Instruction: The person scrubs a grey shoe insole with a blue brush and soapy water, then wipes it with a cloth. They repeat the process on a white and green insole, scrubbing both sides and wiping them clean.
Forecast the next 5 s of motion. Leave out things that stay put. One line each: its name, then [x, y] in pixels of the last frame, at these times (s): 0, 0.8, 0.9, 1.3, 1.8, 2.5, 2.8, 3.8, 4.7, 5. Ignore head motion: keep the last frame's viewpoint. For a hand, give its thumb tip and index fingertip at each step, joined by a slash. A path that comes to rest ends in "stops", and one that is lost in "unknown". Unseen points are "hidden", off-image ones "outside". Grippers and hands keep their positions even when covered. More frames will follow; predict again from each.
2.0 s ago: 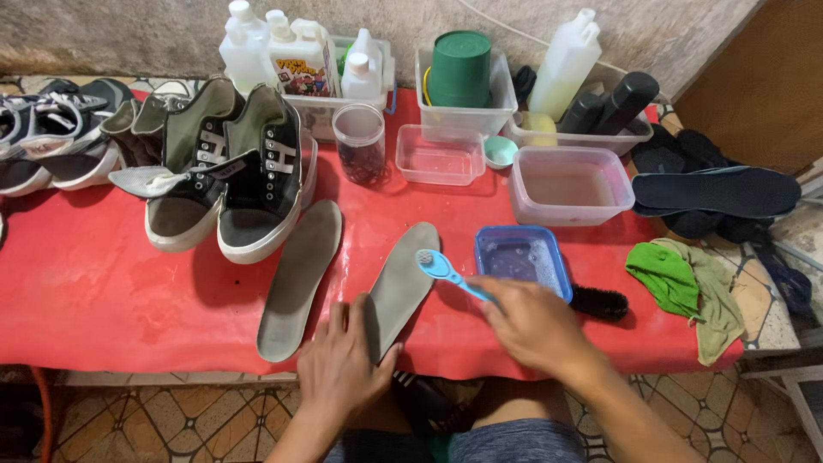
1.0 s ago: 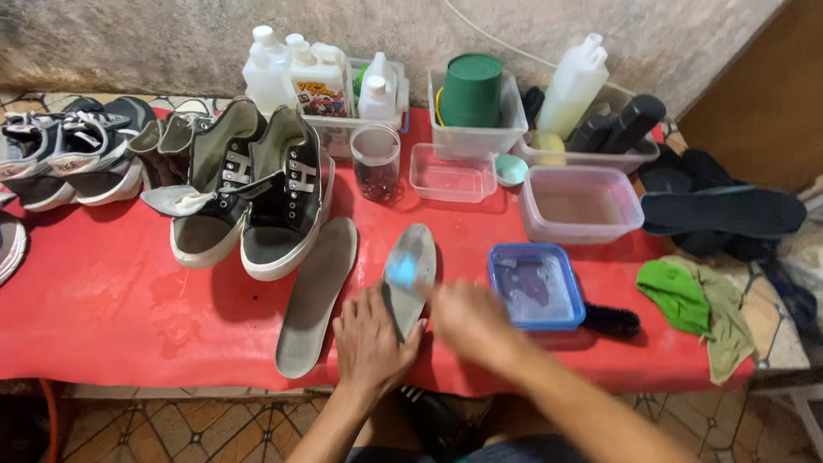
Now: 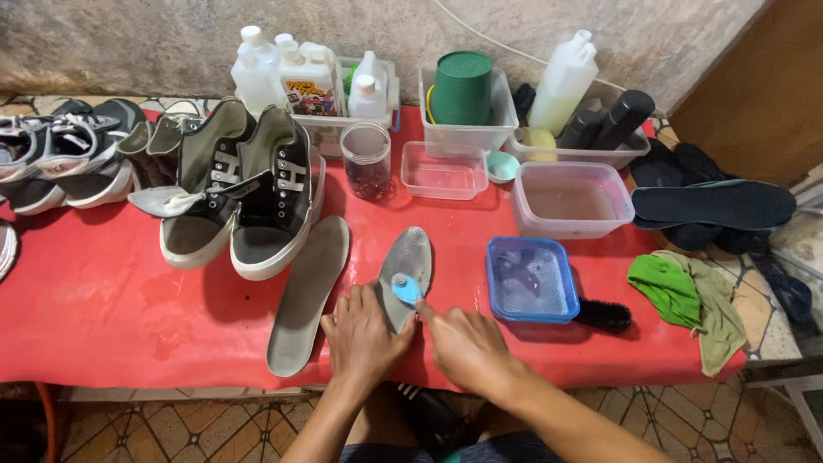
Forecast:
light blue scrub brush: [418, 304] [424, 261] [423, 249] [406, 285] [451, 261] [545, 273] [507, 278] [448, 271] [434, 254] [425, 253]
left hand: [415, 317]/[374, 293] [416, 323]/[375, 293] [416, 321]/[373, 291] [415, 322]/[372, 290] [415, 322]/[371, 295] [396, 337]/[370, 281] [405, 321]/[371, 279] [399, 322]/[369, 281] stops
right hand: [446, 334]/[418, 302] [433, 272]/[434, 273] [440, 265]/[423, 249] [427, 309]/[399, 284] [469, 290]/[453, 256] [561, 303]/[548, 278] [515, 304]/[503, 281] [467, 298]/[440, 266] [450, 276]/[437, 267] [438, 273]/[425, 259]

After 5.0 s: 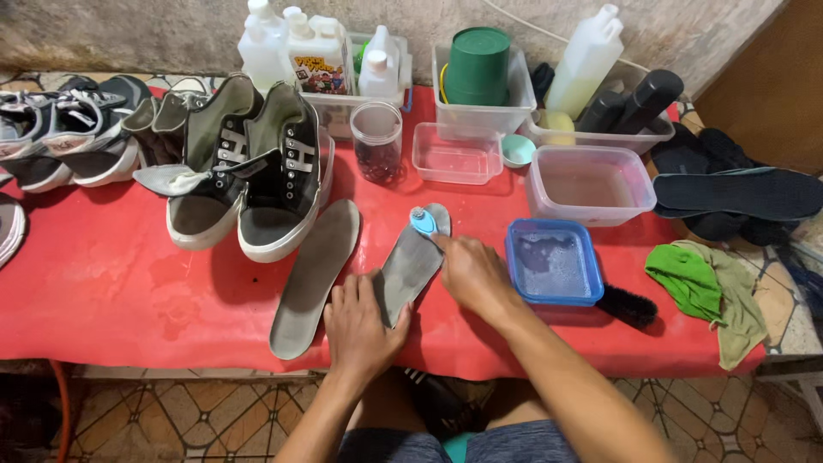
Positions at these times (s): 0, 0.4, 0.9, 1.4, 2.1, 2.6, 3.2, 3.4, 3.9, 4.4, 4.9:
light blue scrub brush: [435, 237] [416, 252] [449, 250] [453, 247] [457, 257] [449, 239] [431, 235] [455, 219] [500, 239] [577, 272] [576, 255]
grey insole with green underside: [408, 269] [408, 266] [412, 267] [408, 262] [411, 268] [412, 269] [410, 269] [414, 267] [408, 292] [431, 271] [417, 280]
left hand: [409, 311]/[376, 276] [409, 305]/[374, 279] [410, 305]/[373, 279] [409, 305]/[374, 279] [410, 308]/[375, 277] [411, 307]/[376, 278] [411, 308]/[377, 282] [412, 308]/[378, 280] [395, 303]/[376, 283] [425, 295]/[427, 268] [426, 315]/[382, 269]
right hand: [448, 258]/[435, 243] [444, 275]/[413, 255] [474, 272]/[475, 278] [476, 288]/[456, 245] [481, 290]/[455, 259] [471, 266]/[463, 267] [454, 256]/[425, 238] [473, 242]/[454, 227] [515, 264]/[502, 237] [601, 301]/[580, 276] [598, 286]/[581, 257]

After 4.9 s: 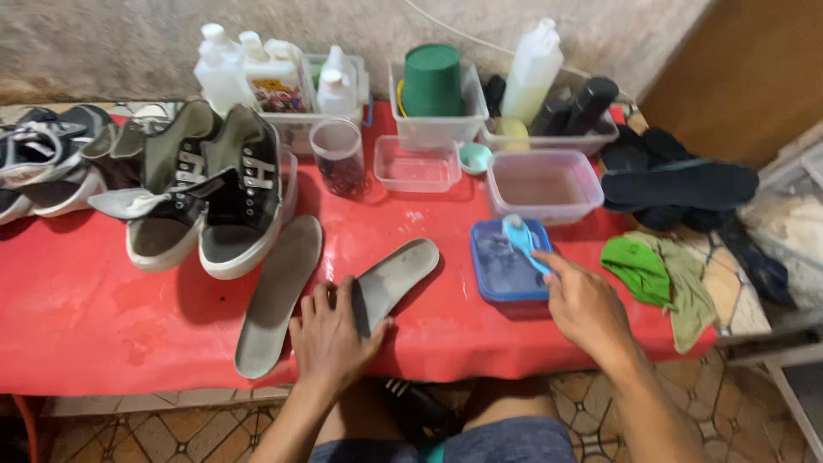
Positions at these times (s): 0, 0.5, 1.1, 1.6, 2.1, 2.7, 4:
light blue scrub brush: [531, 251] [399, 291] [409, 256] [401, 263] [382, 286] [410, 245] [415, 248]
right hand: [552, 279]/[536, 253] [422, 310]/[405, 294] [419, 266]/[440, 282] [429, 279]/[434, 294] [414, 316]/[382, 281] [437, 263]/[410, 244] [448, 268]/[410, 244]

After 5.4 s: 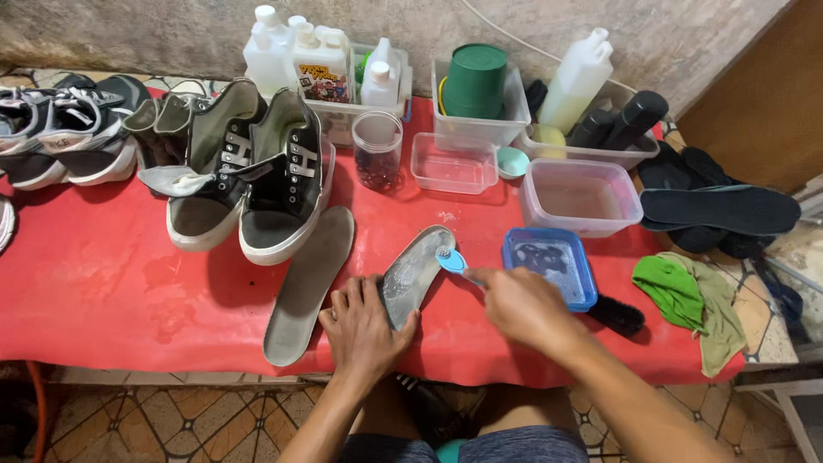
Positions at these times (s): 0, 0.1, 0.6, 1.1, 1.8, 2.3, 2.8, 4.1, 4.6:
light blue scrub brush: [465, 271] [477, 263] [566, 268] [469, 263] [449, 282] [449, 302] [453, 289] [450, 267] [435, 264]
right hand: [499, 292]/[468, 273] [501, 283]/[479, 266] [587, 294]/[569, 267] [490, 286]/[470, 260] [476, 302]/[442, 281] [484, 324]/[441, 301] [482, 309]/[447, 291] [484, 291]/[442, 266] [465, 284]/[430, 264]

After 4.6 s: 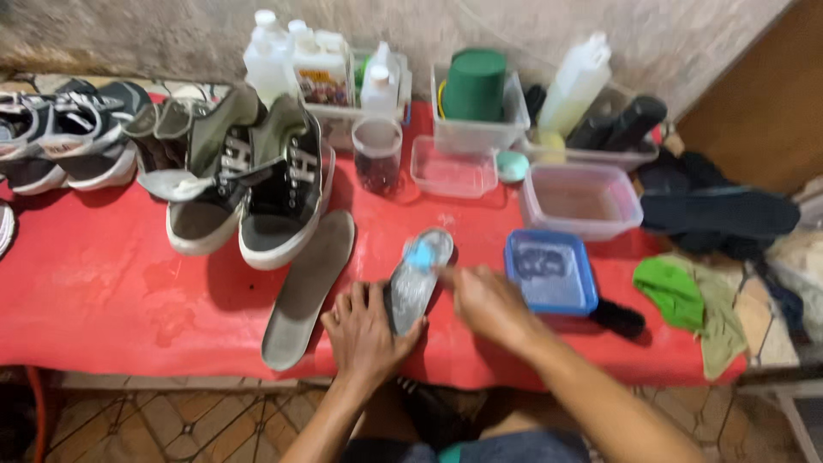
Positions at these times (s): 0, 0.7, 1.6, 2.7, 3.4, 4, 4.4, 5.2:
light blue scrub brush: [435, 268] [450, 255] [433, 268] [475, 250] [585, 271] [574, 290] stops
olive green cloth: [718, 314] [718, 314] [718, 314] [718, 314] [718, 314] [711, 285] [696, 283] [684, 300]
right hand: [464, 288]/[430, 268] [479, 278]/[439, 255] [475, 296]/[437, 266] [495, 273]/[474, 245] [612, 287]/[598, 267] [673, 304]/[698, 283] [675, 293]/[674, 282] [672, 321]/[695, 292]

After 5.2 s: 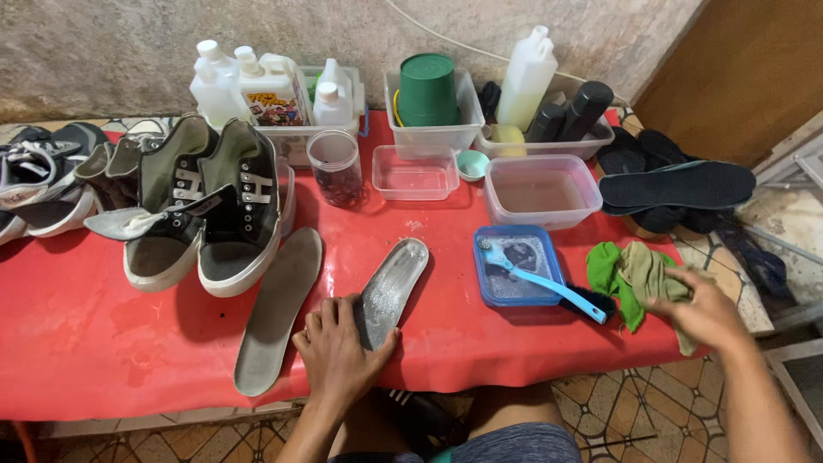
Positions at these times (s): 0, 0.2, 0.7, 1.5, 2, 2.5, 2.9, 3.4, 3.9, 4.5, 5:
olive green cloth: [653, 278] [654, 278] [749, 254] [485, 260] [403, 270] [425, 239] [407, 260] [413, 259] [409, 260] [365, 317] [410, 275]
left hand: [396, 331]/[354, 301] [397, 331]/[355, 302] [396, 331]/[354, 302] [393, 333]/[354, 291] [391, 333]/[355, 295] [388, 338]/[357, 295] [389, 340]/[357, 293] [396, 347]/[347, 293] [385, 338]/[343, 293] [378, 352]/[345, 292] [386, 348]/[348, 293]
right hand: [644, 299]/[664, 269] [665, 297]/[671, 284] [810, 233]/[777, 211] [477, 268]/[482, 211] [396, 295]/[396, 269] [435, 260]/[425, 227] [416, 281]/[401, 265] [431, 274]/[412, 262] [437, 272]/[403, 262] [391, 333]/[363, 308] [409, 294]/[403, 267]

